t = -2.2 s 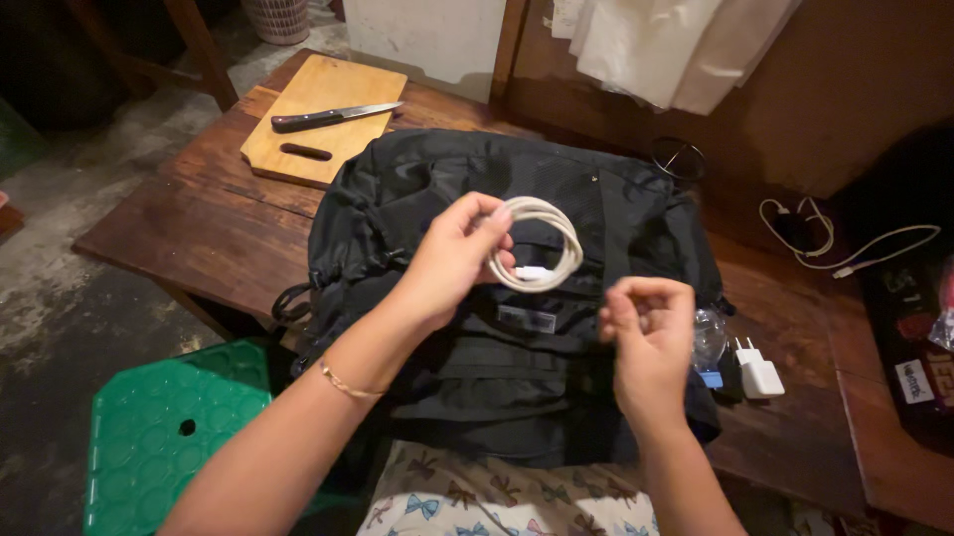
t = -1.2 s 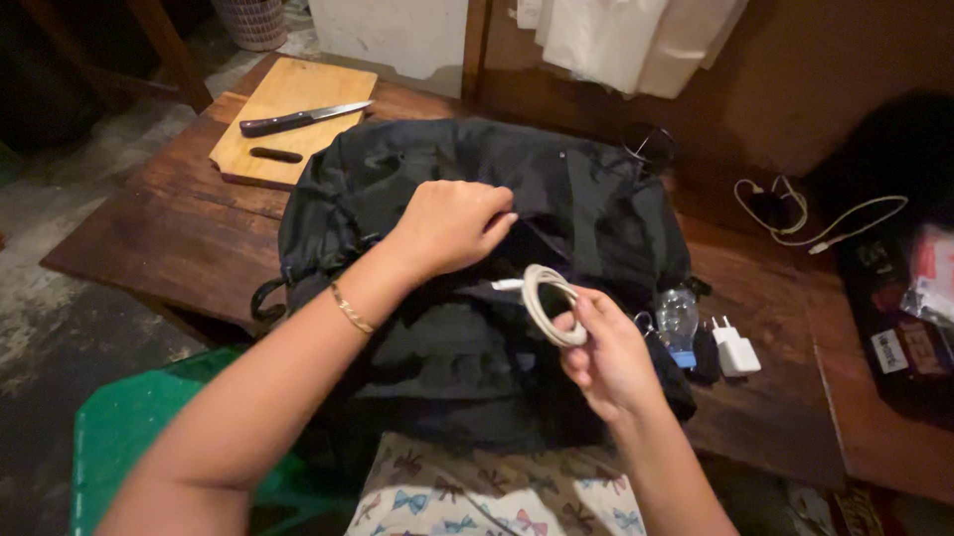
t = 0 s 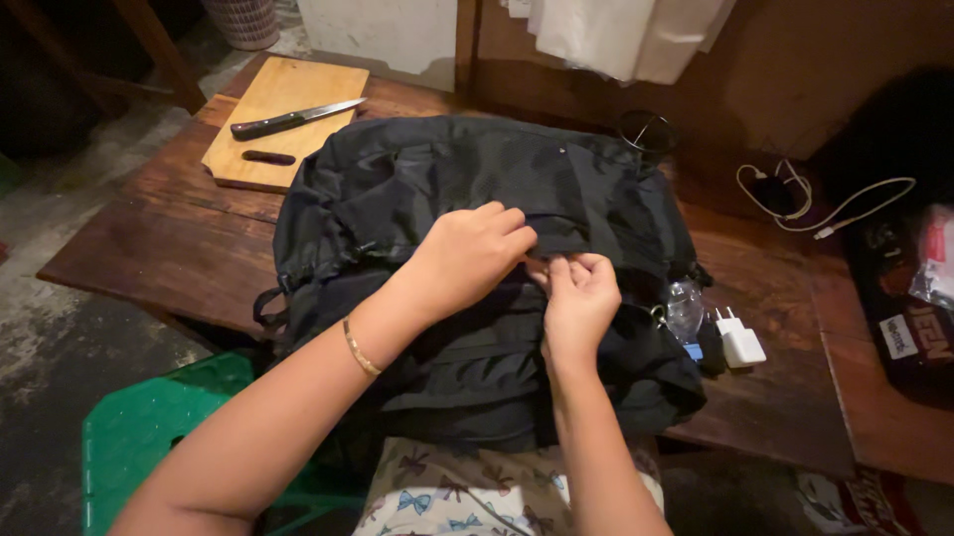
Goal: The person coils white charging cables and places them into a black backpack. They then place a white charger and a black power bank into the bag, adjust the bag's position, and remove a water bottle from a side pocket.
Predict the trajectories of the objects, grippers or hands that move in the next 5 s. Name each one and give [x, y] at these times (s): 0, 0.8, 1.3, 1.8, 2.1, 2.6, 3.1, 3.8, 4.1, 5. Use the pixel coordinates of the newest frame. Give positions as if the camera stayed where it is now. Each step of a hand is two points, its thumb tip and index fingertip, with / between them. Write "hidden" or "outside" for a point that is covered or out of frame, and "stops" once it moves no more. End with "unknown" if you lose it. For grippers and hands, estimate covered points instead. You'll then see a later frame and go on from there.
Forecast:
white charging cable: [812, 211] [812, 211] [812, 211] [812, 211] [830, 213] [815, 209] [774, 218] [669, 300] [652, 324] [686, 299]
black power bank: [775, 195] [775, 195] [775, 195] [775, 195] [784, 196] [788, 198] [773, 210] [638, 317] [668, 321] [741, 370]
left hand: [519, 259]/[518, 249] [519, 266]/[519, 256] [654, 185]/[643, 190] [701, 171]/[695, 173] [687, 191]/[683, 192] [686, 175]/[683, 176] [724, 192]/[716, 163] [620, 289]/[611, 287] [574, 242]/[566, 244] [567, 264]/[582, 257]
right hand: [556, 251]/[562, 254] [513, 294]/[519, 265] [690, 261]/[670, 249] [752, 214]/[770, 201] [759, 209]/[802, 178] [764, 224]/[795, 218] [809, 214]/[796, 209] [627, 307]/[608, 320] [662, 312]/[642, 308] [736, 363]/[760, 366]

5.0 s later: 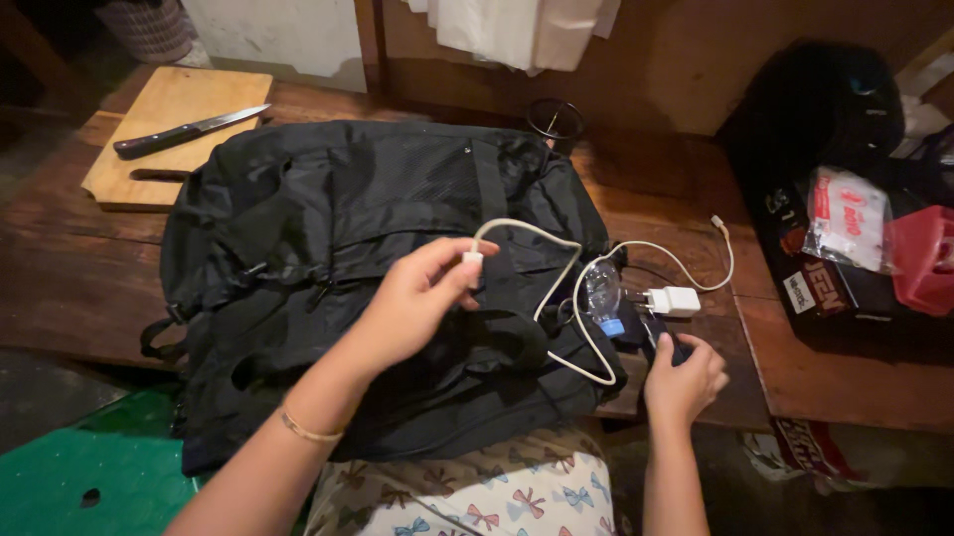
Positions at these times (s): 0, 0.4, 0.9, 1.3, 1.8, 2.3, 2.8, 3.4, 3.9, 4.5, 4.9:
white charging cable: [574, 290] [560, 304] [445, 367] [430, 371] [438, 365] [421, 362] [412, 415] [420, 387] [457, 398] [456, 391] [438, 368]
left hand: [475, 266]/[492, 257] [512, 375]/[515, 358] [408, 379]/[399, 364] [475, 372]/[462, 373] [476, 410]/[485, 393] [476, 370]/[476, 365] [406, 360]/[427, 357] [437, 370]/[454, 391] [482, 410]/[484, 404] [490, 415]/[490, 397] [469, 344]/[467, 362]
right hand: [662, 339]/[683, 338] [559, 323]/[579, 279] [551, 342]/[543, 336] [499, 356]/[480, 342] [479, 357]/[469, 318] [493, 363]/[472, 337] [482, 385]/[468, 362] [487, 374]/[476, 349] [516, 365]/[498, 362] [519, 349]/[511, 350] [498, 323]/[495, 305]

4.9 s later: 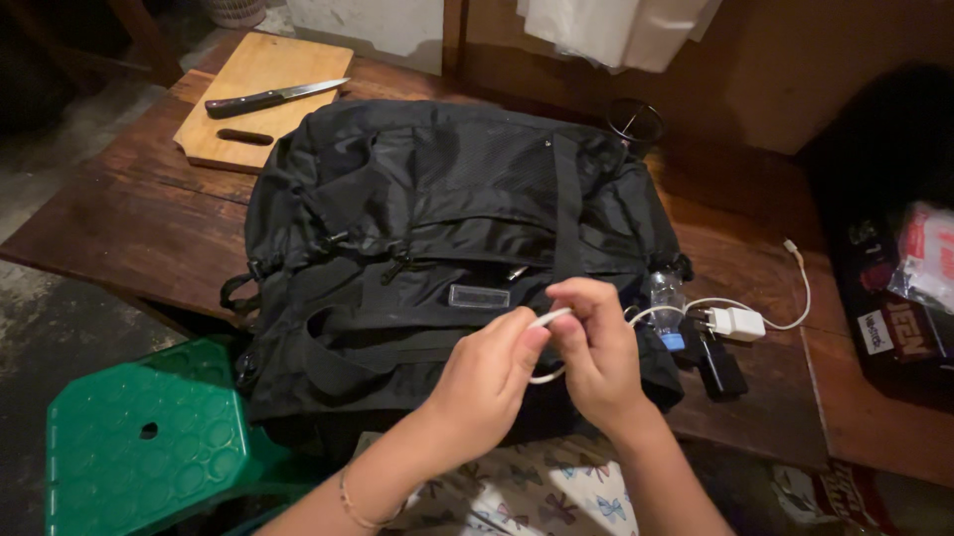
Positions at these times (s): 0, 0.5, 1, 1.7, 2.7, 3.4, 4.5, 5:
white charging cable: [549, 339] [523, 329] [528, 335] [531, 355] [509, 312] [530, 317] [520, 309] [519, 313]
left hand: [538, 327]/[528, 345] [482, 321]/[493, 339] [505, 357]/[518, 356] [536, 334]/[514, 348] [449, 275]/[473, 317] [494, 290]/[504, 324] [483, 285]/[496, 318] [474, 312]/[506, 326]
right hand: [562, 312]/[559, 294] [595, 322]/[573, 320] [558, 345]/[531, 338] [552, 333]/[547, 320] [591, 340]/[620, 328] [554, 350]/[543, 314] [572, 320]/[566, 289] [554, 330]/[548, 316]

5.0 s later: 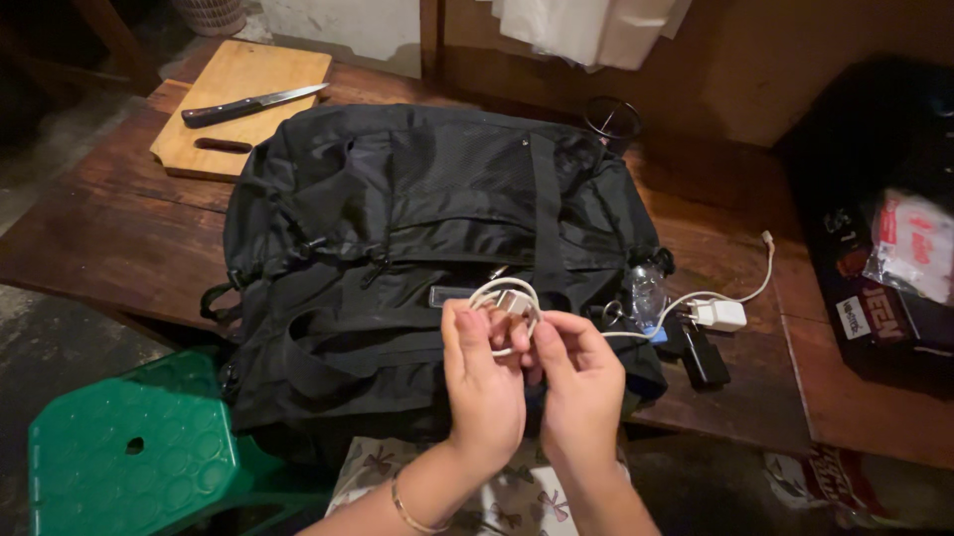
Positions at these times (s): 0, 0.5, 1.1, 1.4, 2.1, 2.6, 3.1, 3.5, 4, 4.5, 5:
white charging cable: [507, 313] [518, 337] [521, 346] [514, 348] [520, 350] [515, 330] [528, 345] [524, 332] [524, 316] [532, 342] [540, 341]
left hand: [462, 313]/[494, 326] [507, 359]/[465, 298] [488, 319]/[494, 331] [462, 344]/[487, 350] [498, 314]/[501, 347] [475, 301]/[498, 324] [537, 332]/[519, 320] [492, 294]/[504, 305] [494, 310]/[496, 269] [501, 323]/[504, 344] [560, 344]/[536, 302]
right hand: [543, 328]/[536, 315] [548, 332]/[554, 319] [542, 378]/[563, 329] [529, 366]/[535, 328] [548, 335]/[553, 310] [533, 349]/[535, 324] [547, 344]/[543, 327] [528, 360]/[549, 307] [557, 338]/[564, 310] [542, 344]/[552, 302] [548, 352]/[548, 316]

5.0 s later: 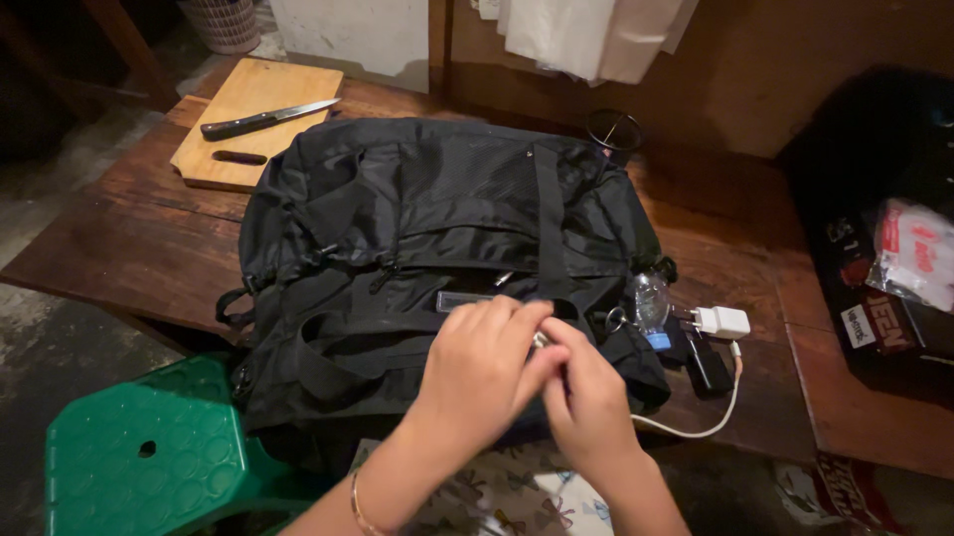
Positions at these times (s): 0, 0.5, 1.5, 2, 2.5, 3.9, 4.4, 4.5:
white charging cable: [541, 345] [536, 347] [556, 367] [552, 338] [551, 376] [506, 330] [533, 371] [535, 380]
left hand: [560, 347]/[536, 307] [522, 307]/[509, 323] [572, 346]/[539, 353] [509, 314]/[539, 342] [557, 344]/[531, 375] [446, 307]/[490, 332] [552, 368]/[529, 321] [566, 389]/[538, 353]
right hand: [550, 357]/[550, 321] [546, 359]/[550, 335] [569, 359]/[567, 358] [570, 345]/[557, 347] [563, 363]/[560, 361] [545, 376]/[545, 338] [561, 386]/[558, 387] [555, 395]/[551, 386]

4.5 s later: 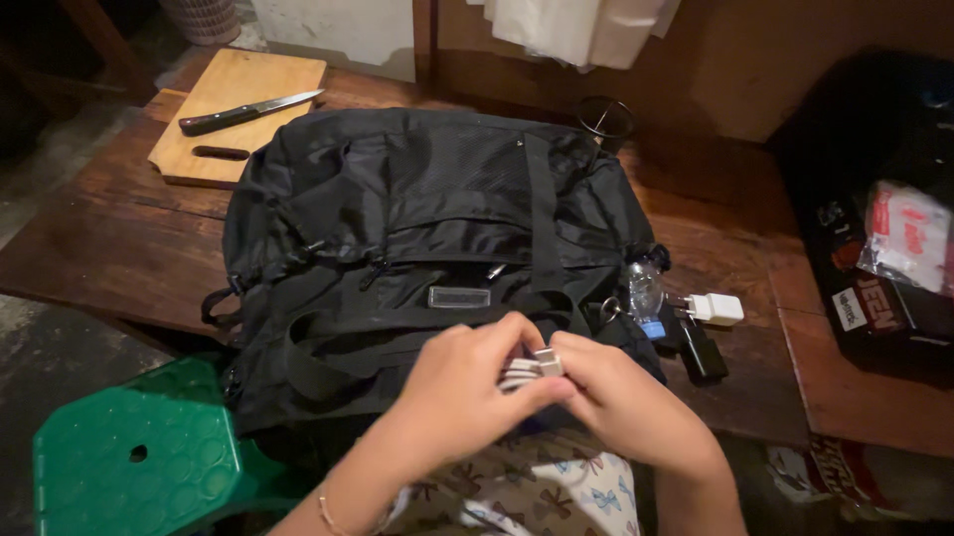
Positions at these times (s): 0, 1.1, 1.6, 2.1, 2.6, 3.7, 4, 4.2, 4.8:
white charging cable: [525, 372] [516, 328] [510, 321] [499, 316] [359, 270] [540, 371] [488, 301] [440, 269] [531, 310]
left hand: [556, 381]/[527, 345] [464, 295]/[466, 300] [446, 280]/[464, 296] [424, 270]/[445, 291] [259, 227]/[298, 250] [535, 346]/[525, 364] [441, 273]/[459, 312] [391, 257]/[421, 290] [482, 307]/[506, 311]
right hand: [545, 387]/[541, 378] [568, 350]/[565, 342] [557, 360]/[560, 297] [517, 361]/[513, 352] [515, 455]/[521, 440] [553, 353]/[546, 350] [549, 372]/[552, 369] [547, 389]/[549, 390] [532, 350]/[552, 341]

